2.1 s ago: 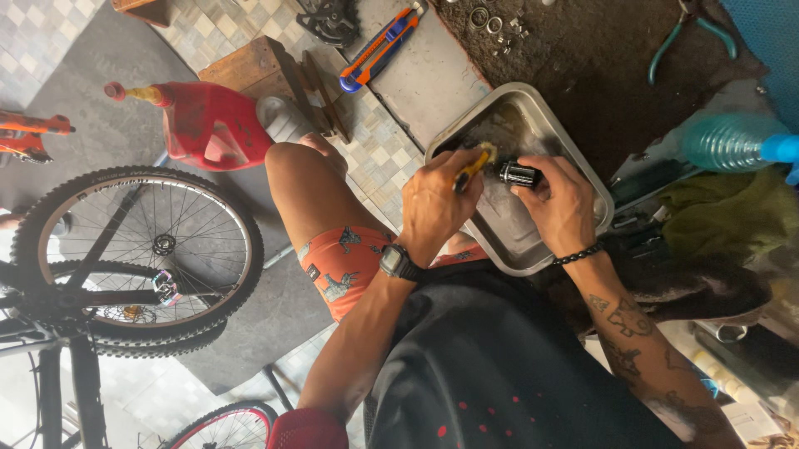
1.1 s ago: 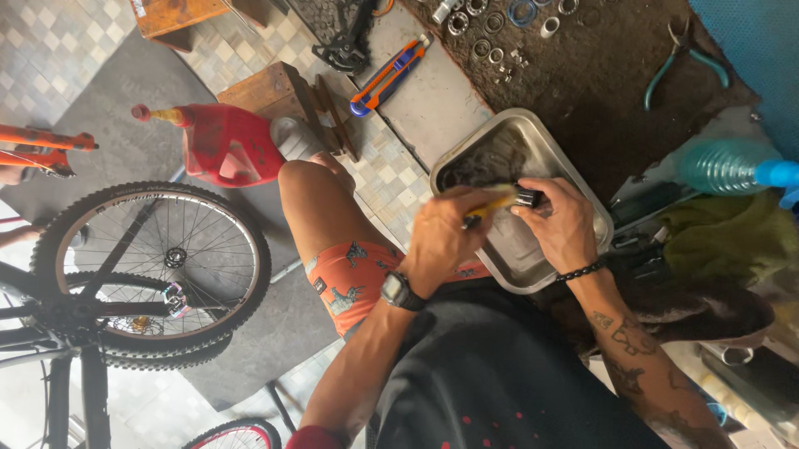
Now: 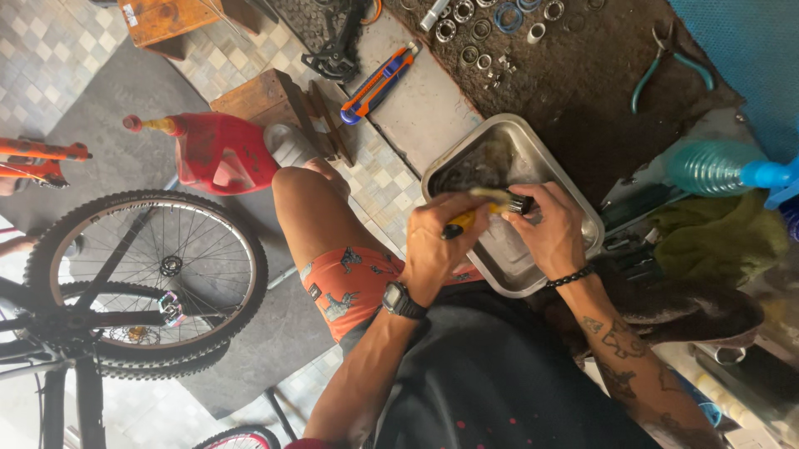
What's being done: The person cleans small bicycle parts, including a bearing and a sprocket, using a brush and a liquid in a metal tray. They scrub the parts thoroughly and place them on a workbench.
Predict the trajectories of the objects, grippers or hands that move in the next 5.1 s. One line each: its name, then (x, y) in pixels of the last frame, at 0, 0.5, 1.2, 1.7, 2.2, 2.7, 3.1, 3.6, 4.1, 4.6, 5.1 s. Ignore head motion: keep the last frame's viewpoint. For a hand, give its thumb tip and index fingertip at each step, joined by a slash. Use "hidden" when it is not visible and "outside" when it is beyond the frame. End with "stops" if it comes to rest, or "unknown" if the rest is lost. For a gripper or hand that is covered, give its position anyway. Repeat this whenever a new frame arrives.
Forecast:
yellow-handled paintbrush: (481, 213) (468, 213) (468, 210) (490, 223) (488, 217) (475, 209) (488, 216) (477, 209) (484, 212) (497, 215) (465, 204)
left hand: (483, 210)/(481, 197) (486, 212)/(486, 200) (481, 213)/(480, 198) (495, 215)/(493, 201) (488, 209)/(483, 196) (490, 208)/(489, 196) (491, 209)/(487, 195) (485, 206)/(482, 191) (487, 205)/(485, 194) (502, 209)/(498, 198) (477, 198)/(473, 189)

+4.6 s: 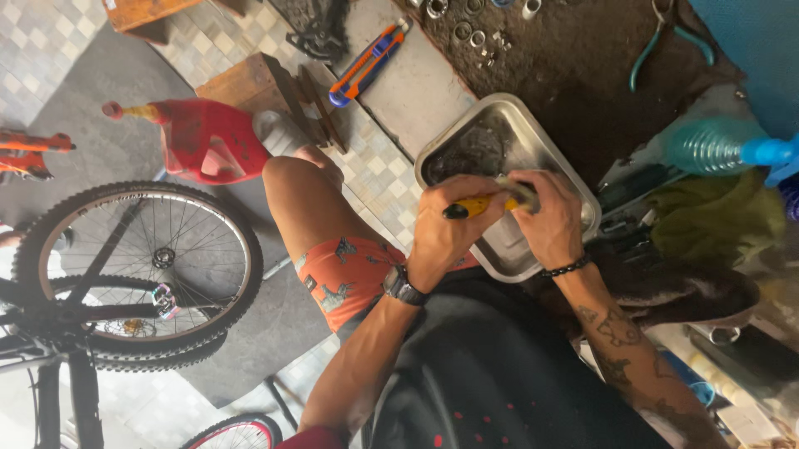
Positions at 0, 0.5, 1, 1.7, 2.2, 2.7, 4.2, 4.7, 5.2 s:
yellow-handled paintbrush: (492, 202) (460, 192) (463, 186) (463, 192) (486, 199) (494, 200) (460, 185) (477, 194) (467, 193)
left hand: (497, 196)/(493, 184) (472, 185)/(467, 176) (478, 185)/(474, 174) (479, 186)/(475, 177) (493, 192)/(488, 180) (497, 193)/(492, 181) (470, 175)/(467, 165) (486, 187)/(481, 176) (479, 188)/(475, 176)

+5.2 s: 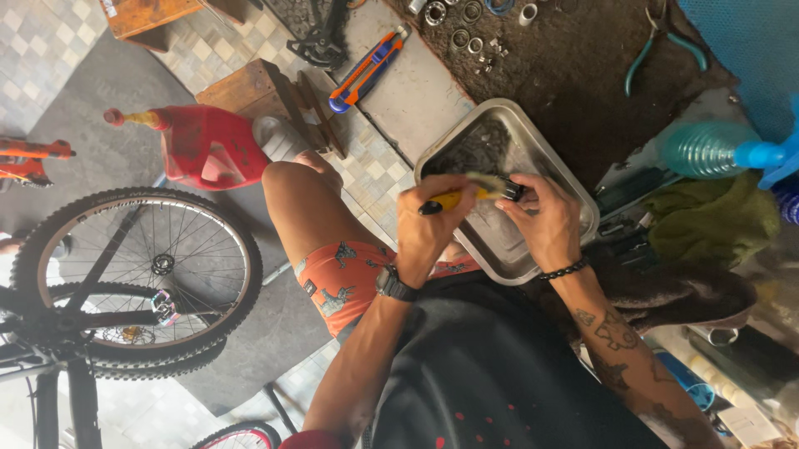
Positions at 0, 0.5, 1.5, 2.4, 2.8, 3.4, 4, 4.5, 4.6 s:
yellow-handled paintbrush: (462, 196) (469, 202) (472, 198) (462, 195) (458, 194) (472, 199) (477, 204) (456, 198) (462, 196)
left hand: (474, 191)/(469, 180) (486, 194)/(479, 186) (482, 193)/(472, 178) (475, 197)/(468, 178) (473, 195)/(466, 178) (489, 202)/(483, 185) (479, 201)/(473, 184) (469, 199)/(464, 181) (472, 198)/(466, 179)

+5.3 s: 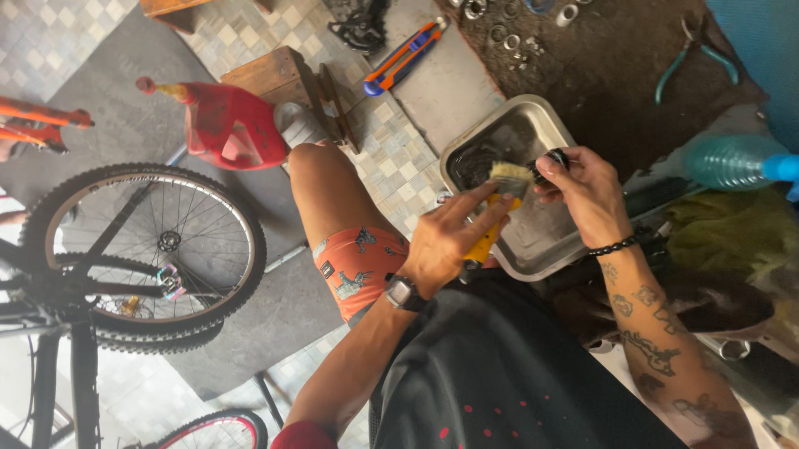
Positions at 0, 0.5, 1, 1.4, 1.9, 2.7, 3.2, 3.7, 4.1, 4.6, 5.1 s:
yellow-handled paintbrush: (494, 215) (471, 206) (474, 212) (469, 175) (473, 213) (480, 167) (491, 230) (489, 190) (494, 222) (482, 173) (476, 191)
black cylindrical freehub body: (549, 165) (546, 163) (535, 166) (533, 161) (555, 160) (539, 174) (561, 169) (556, 160) (544, 173) (544, 155) (544, 154)
left hand: (498, 232)/(506, 195) (469, 211)/(480, 184) (478, 215)/(483, 186) (465, 163)/(478, 186) (465, 224)/(485, 193) (482, 156)/(495, 170) (484, 226)/(509, 200) (484, 193)/(493, 166) (485, 216)/(511, 191) (476, 164)/(491, 171) (476, 206)/(486, 172)
right hand: (546, 161)/(548, 158) (549, 172)/(551, 143) (538, 185)/(527, 155) (532, 173)/(527, 154) (561, 146)/(544, 150) (533, 192)/(526, 165) (558, 148)/(553, 172) (553, 185)/(538, 139) (537, 193)/(530, 151) (540, 156)/(535, 144) (546, 174)/(557, 131)

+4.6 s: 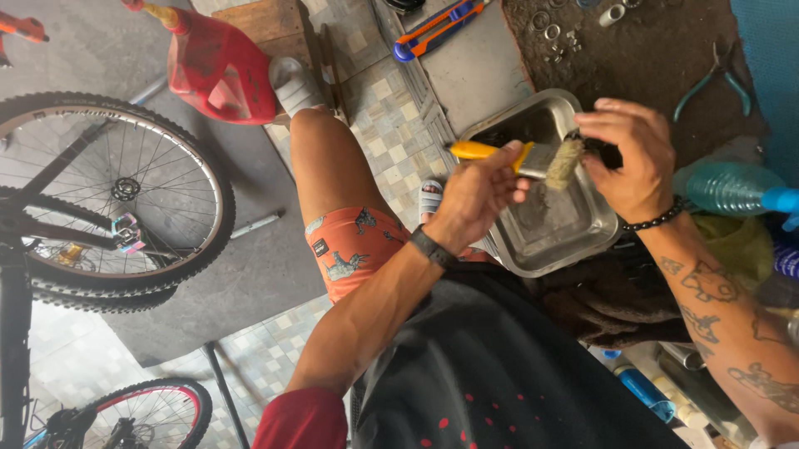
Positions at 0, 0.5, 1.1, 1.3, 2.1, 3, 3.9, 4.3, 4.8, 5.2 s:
yellow-handled paintbrush: (518, 157) (509, 175) (512, 162) (512, 164) (514, 154) (521, 165) (526, 159) (532, 198) (526, 146) (493, 157)
black cylindrical freehub body: (589, 146) (590, 145) (575, 161) (593, 148) (587, 168) (584, 170) (598, 170) (609, 155) (593, 163) (595, 166)
left hand: (516, 147)/(526, 157) (504, 191)/(524, 157) (521, 182)/(526, 155) (511, 175)/(517, 148) (530, 147)/(532, 162) (534, 189)/(535, 161) (543, 177)/(550, 158) (523, 206)/(554, 172) (545, 170)/(544, 157) (508, 167)/(497, 162)
right hand: (581, 148)/(586, 133) (589, 166)/(608, 124) (581, 178)/(580, 149) (598, 163)/(598, 135) (587, 188)/(593, 161) (586, 187)/(584, 161) (599, 184)/(603, 157) (619, 168)/(605, 144) (591, 181)/(590, 153) (584, 180)/(599, 150)

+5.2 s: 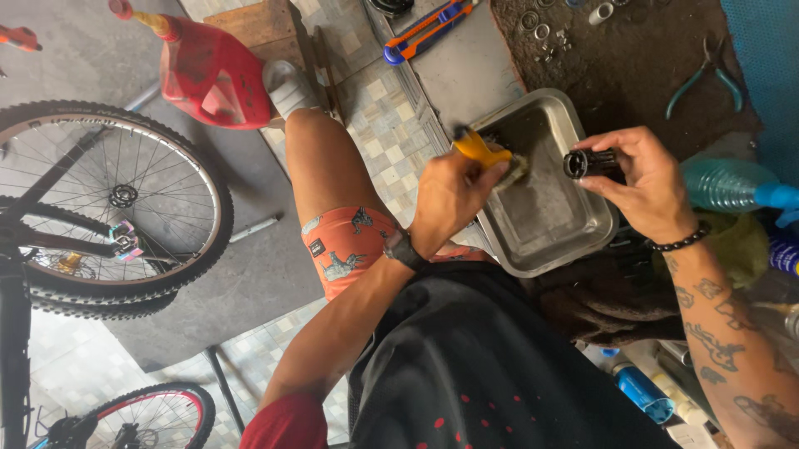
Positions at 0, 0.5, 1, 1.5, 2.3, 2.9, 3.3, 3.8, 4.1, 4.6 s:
yellow-handled paintbrush: (489, 156) (488, 172) (482, 170) (494, 172) (523, 177) stops
black cylindrical freehub body: (591, 163) (556, 184) (622, 33) (647, 55) stops
dark brown rag: (621, 306) (621, 306) (621, 306) (621, 306) (689, 354) (741, 312) (767, 310) (762, 272) (740, 298) (710, 334)
left hand: (505, 165)/(494, 161) (498, 176)/(488, 159) (478, 173)/(474, 165) (461, 172)/(466, 165) (687, 349)/(686, 314) outside (768, 407)/(719, 389) (769, 387)/(738, 369) (770, 388)/(747, 368) (619, 290)/(630, 269)
right hand: (580, 178)/(594, 147) (548, 189)/(562, 160) (604, 47)/(639, 10) (632, 176)/(664, 157) (738, 385)/(766, 384) (768, 372)/outside (711, 333)/(746, 320) (712, 284)/(728, 270) (710, 282)/(719, 266) (732, 321)/(729, 312)

